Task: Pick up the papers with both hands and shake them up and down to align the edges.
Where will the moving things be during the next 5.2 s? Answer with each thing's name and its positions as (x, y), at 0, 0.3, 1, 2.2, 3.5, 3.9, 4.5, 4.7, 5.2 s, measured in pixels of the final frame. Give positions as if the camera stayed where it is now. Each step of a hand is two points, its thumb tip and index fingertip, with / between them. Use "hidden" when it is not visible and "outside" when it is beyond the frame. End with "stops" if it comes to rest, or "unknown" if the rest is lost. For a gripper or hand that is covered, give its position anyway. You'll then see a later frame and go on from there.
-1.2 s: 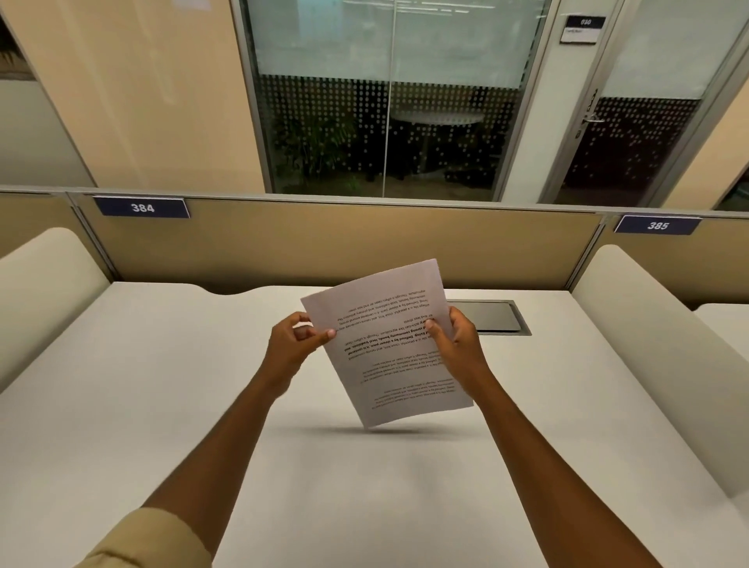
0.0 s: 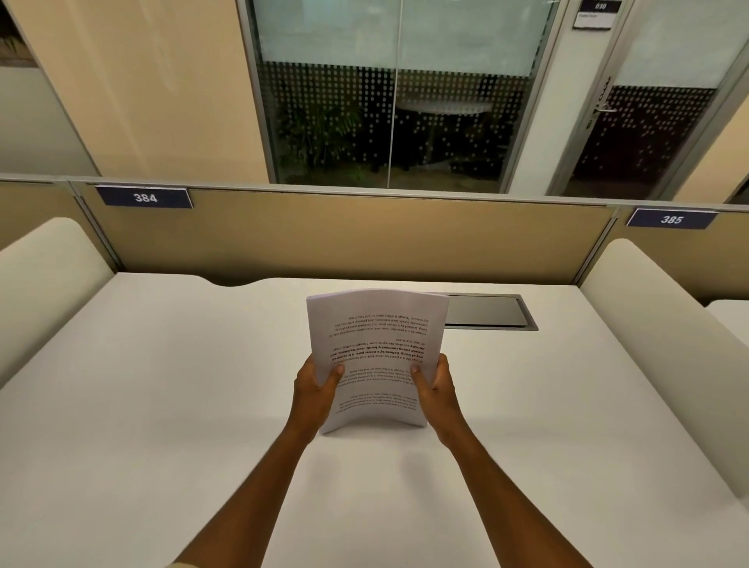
stack of printed white papers: (377, 361) (372, 358) (369, 328) (378, 369) (378, 376) (382, 358) (388, 356) (395, 368) (421, 368)
left hand: (341, 363)/(335, 348) (336, 367)/(332, 350) (332, 307)/(335, 308) (311, 347)/(310, 343) (318, 382)/(313, 364) (329, 344)/(327, 328) (342, 319)/(359, 303) (350, 324)/(367, 309) (347, 336)/(328, 330)
right hand: (414, 363)/(420, 351) (413, 366)/(418, 354) (437, 316)/(490, 281) (436, 347)/(439, 342) (433, 375)/(438, 362) (440, 360)/(455, 342) (453, 347)/(449, 327) (447, 347)/(444, 340) (470, 364)/(467, 365)

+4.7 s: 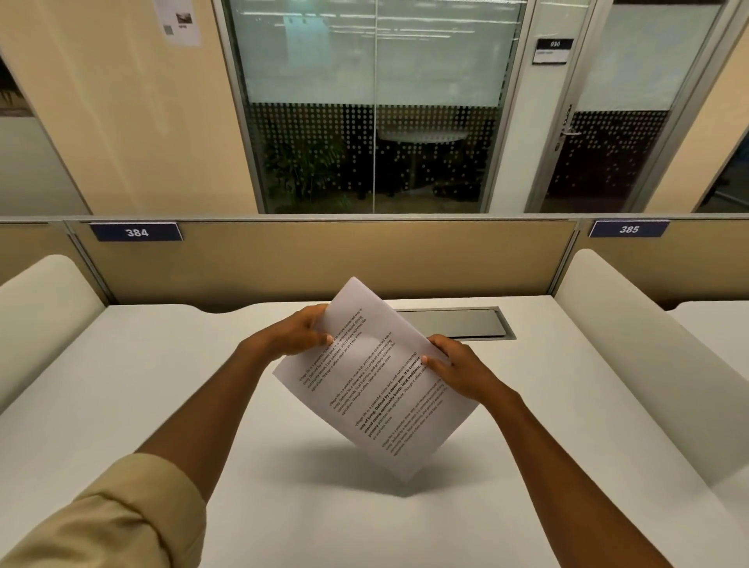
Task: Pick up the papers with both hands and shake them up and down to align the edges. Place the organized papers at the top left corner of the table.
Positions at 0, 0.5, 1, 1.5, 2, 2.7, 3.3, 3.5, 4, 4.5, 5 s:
stack of printed white papers: (374, 378) (401, 377) (388, 393) (386, 389) (361, 389) (195, 374) (125, 347) (118, 346) (114, 344) (112, 343) (107, 345)
left hand: (330, 338)/(346, 324) (328, 350)/(311, 346) (347, 416)/(344, 407) (345, 412)/(342, 412) (323, 414)/(316, 411) (149, 386)/(143, 374) (76, 360)/(77, 351) (70, 358)/(71, 353) (62, 354)/(63, 349) (53, 358)/(64, 360) (63, 361)/(64, 359)
right hand: (423, 355)/(420, 349) (445, 370)/(443, 372) (432, 394)/(428, 391) (430, 396)/(425, 393) (402, 400)/(401, 392) (231, 383)/(235, 375) (156, 352)/(159, 348) (148, 350)/(153, 348) (136, 348)/(146, 342) (137, 349)/(154, 343) (131, 357)/(147, 352)

